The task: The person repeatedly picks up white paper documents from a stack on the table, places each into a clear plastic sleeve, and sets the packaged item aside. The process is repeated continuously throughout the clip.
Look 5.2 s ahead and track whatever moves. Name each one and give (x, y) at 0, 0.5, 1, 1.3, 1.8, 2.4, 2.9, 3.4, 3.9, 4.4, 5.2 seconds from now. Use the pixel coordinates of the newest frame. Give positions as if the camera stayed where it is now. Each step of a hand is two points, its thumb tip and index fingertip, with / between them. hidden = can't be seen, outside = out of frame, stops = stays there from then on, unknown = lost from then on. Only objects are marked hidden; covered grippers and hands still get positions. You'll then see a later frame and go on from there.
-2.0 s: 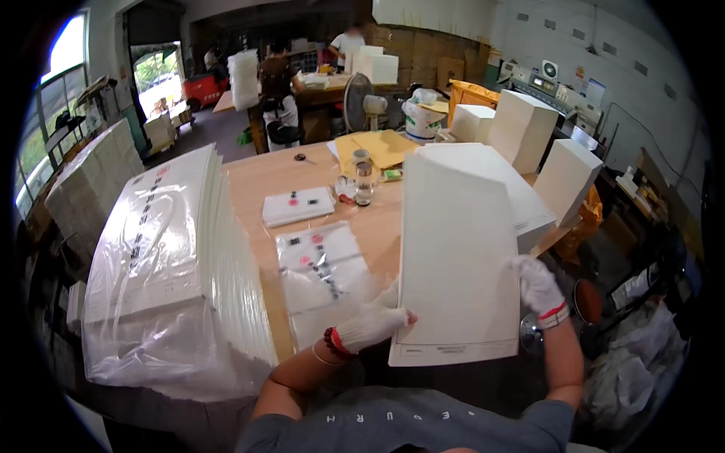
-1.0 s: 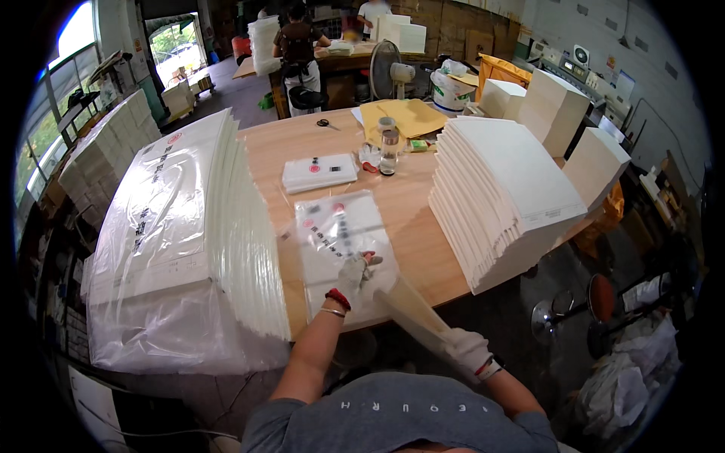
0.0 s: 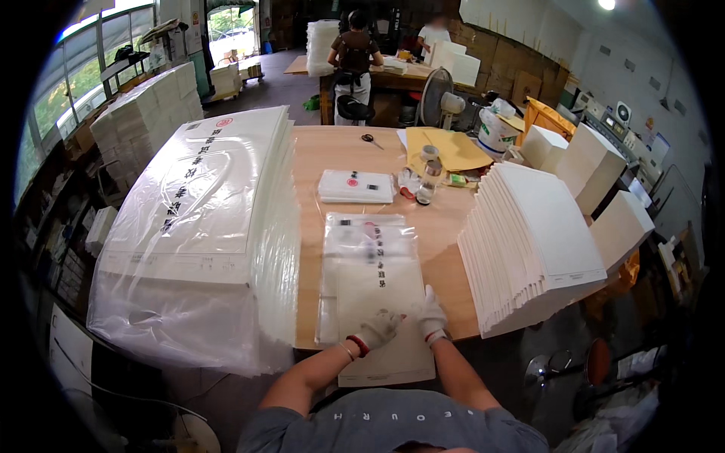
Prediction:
white paper document bundle: (383, 319) (383, 329) (390, 312) (395, 317) (191, 162) (197, 184) stops
clear printed plastic sleeve: (377, 277) (381, 294) (389, 319) (395, 322) (184, 183) (189, 195) stops
white paper document bundle: (552, 224) (552, 224) (552, 224) (552, 224) (552, 224) (552, 224) (552, 224) (552, 224) (552, 224) (557, 218) (514, 293)
clear printed plastic sleeve: hidden (370, 243) (370, 243) (370, 243) (370, 243) (358, 285) (367, 278) (368, 274) (376, 271) (377, 278) (377, 278)
left hand: (393, 326)/(399, 313) (342, 336)/(333, 321) (337, 380)/(337, 376) (384, 370)/(383, 370) (66, 259)/(66, 248) (367, 334)/(366, 326) (377, 308)/(374, 304) (375, 266)/(378, 265) (391, 284)/(388, 265) (419, 305)/(423, 283) (456, 367)/(465, 328)
right hand: (418, 300)/(431, 287) (422, 335)/(436, 314) (436, 383)/(438, 369) (430, 373)/(420, 369) (271, 305)/(248, 309) (396, 349)/(393, 347) (392, 337)/(387, 336) (402, 302)/(409, 299) (386, 337)/(386, 329) (556, 266)/(558, 257) (475, 349)/(490, 329)

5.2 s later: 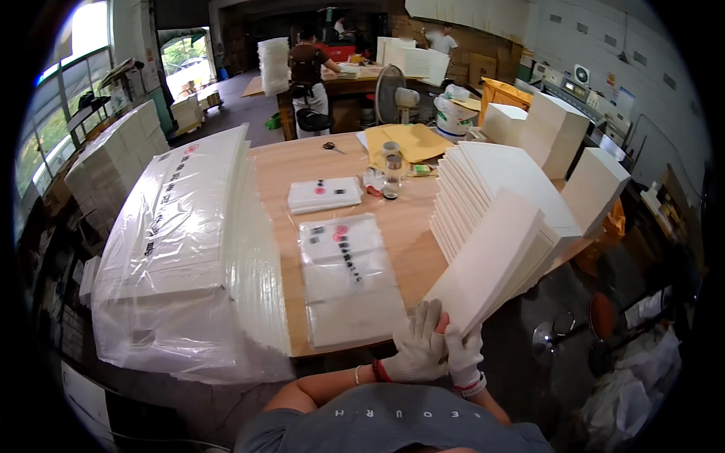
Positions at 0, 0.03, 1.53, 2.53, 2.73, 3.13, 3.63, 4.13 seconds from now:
white paper document bundle: (485, 263) (484, 261) (375, 327) (380, 312) (322, 251) (157, 219) (166, 209) (166, 209)
clear printed plastic sleeve: (349, 277) (349, 277) (360, 280) (380, 316) (323, 263) (151, 232) (161, 220) (161, 220)
clear printed plastic sleeve: hidden hidden (324, 246) (324, 246) (324, 246) (324, 246) (348, 280) (347, 274)
left hand: (444, 345)/(442, 304) (441, 346)/(442, 304) (332, 315)/(330, 307) (371, 359)/(372, 355) (334, 385)/(330, 382) (87, 332)/(88, 319) (355, 335)/(353, 330) (357, 301)/(352, 300)
right hand: (458, 324)/(469, 302) (454, 323)/(464, 305) (405, 305)/(405, 293) (416, 352)/(405, 349) (385, 311)/(369, 305) (220, 337)/(202, 330) (393, 365)/(387, 362) (367, 315)/(360, 314)

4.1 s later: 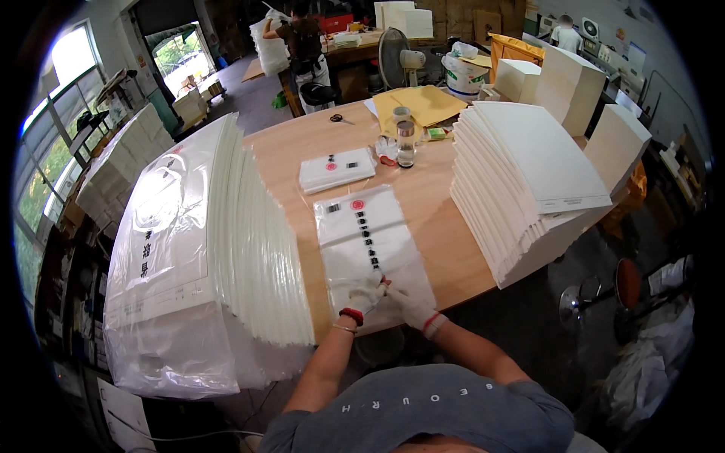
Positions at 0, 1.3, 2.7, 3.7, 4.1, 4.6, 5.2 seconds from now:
white paper document bundle: (540, 155) (534, 151) (426, 298) (404, 308) (403, 309) (399, 303) (144, 211)
clear printed plastic sleeve: (369, 255) (366, 254) (363, 255) (394, 269) (403, 309) (399, 307) (148, 220)
left hand: (383, 281)/(378, 281) (433, 277)/(433, 255) (408, 269)/(406, 255) (361, 303)/(348, 285) (371, 370)/(370, 367) (386, 363)/(384, 365) (75, 363)/(77, 351)
right hand: (394, 296)/(387, 295) (548, 191)/(551, 166) (449, 327)/(452, 317) (437, 290)/(448, 269) (456, 358)/(456, 344) (473, 343)/(465, 342) (248, 329)/(244, 340)

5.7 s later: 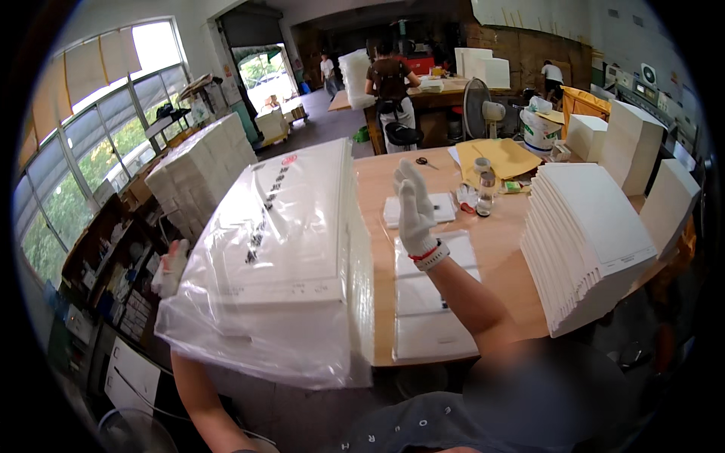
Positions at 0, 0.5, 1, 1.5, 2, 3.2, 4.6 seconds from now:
white paper document bundle: (281, 226) (270, 230) (289, 223) (278, 221) (268, 218) stops
clear printed plastic sleeve: (275, 240) (267, 242) (285, 236) (276, 234) (262, 228) stops
white paper document bundle: (600, 215) (600, 215) (600, 215) (600, 215) (600, 215) (600, 215) (574, 299)
clear printed plastic sleeve: (431, 300) (431, 300) (431, 300) (431, 300) (431, 300) (447, 286) (464, 285)
left hand: (174, 261)/(176, 242) (185, 265)/(193, 249) (176, 269)/(188, 251) (166, 245)/(183, 224) (315, 377)/(302, 364) (450, 287)/(451, 289) (537, 321)/(542, 319)
right hand: (411, 187)/(405, 167) (339, 186)/(331, 165) (361, 209)/(360, 190) (351, 203)/(344, 174) (385, 399)/(374, 391) (472, 321)/(473, 312) (613, 325)/(607, 319)

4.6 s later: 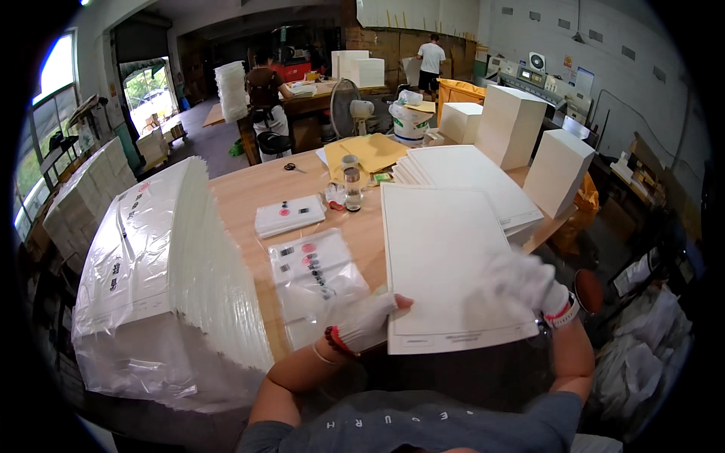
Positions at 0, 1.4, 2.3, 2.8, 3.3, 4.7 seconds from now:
white paper document bundle: (453, 270) (360, 332) (351, 330) (340, 307) (119, 268) (128, 239)
clear printed plastic sleeve: (319, 283) (314, 291) (351, 332) (341, 318) (118, 290) (126, 252)
left hand: (408, 301)/(415, 298) (344, 331)/(347, 318) (334, 403)/(331, 402) (355, 368)/(353, 364) (56, 334)/(60, 332) (342, 324)/(335, 323)
right hand: (497, 286)/(488, 281) (373, 292)/(378, 291) (415, 378)/(409, 368) (379, 355)/(372, 349) (185, 343)/(177, 346) (400, 348)/(393, 347)

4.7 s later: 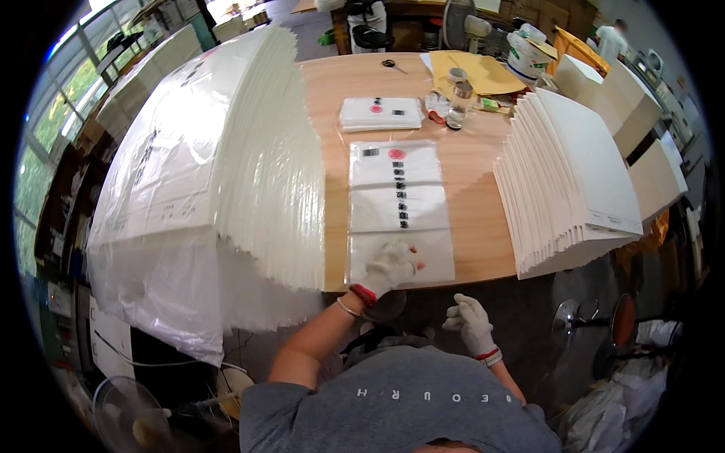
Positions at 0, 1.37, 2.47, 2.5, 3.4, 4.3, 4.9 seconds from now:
white paper document bundle: (589, 159) (589, 159) (558, 234) (563, 231) (419, 260) (422, 263) (424, 225)
clear printed plastic sleeve: (399, 210) (415, 202) (413, 218) (413, 218) (413, 206) (423, 268) (426, 239)
left hand: (417, 256)/(410, 252) (423, 208)/(417, 185) (494, 316)/(505, 265) (493, 319)/(504, 272) (424, 256)/(433, 243) (372, 324)/(370, 325) (409, 336)/(410, 334)
right hand: (464, 303)/(456, 297) (490, 259)/(487, 249) (533, 292)/(543, 273) (523, 293)/(536, 273) (458, 234)/(471, 219) (458, 334)/(456, 325) (440, 300)/(429, 289)

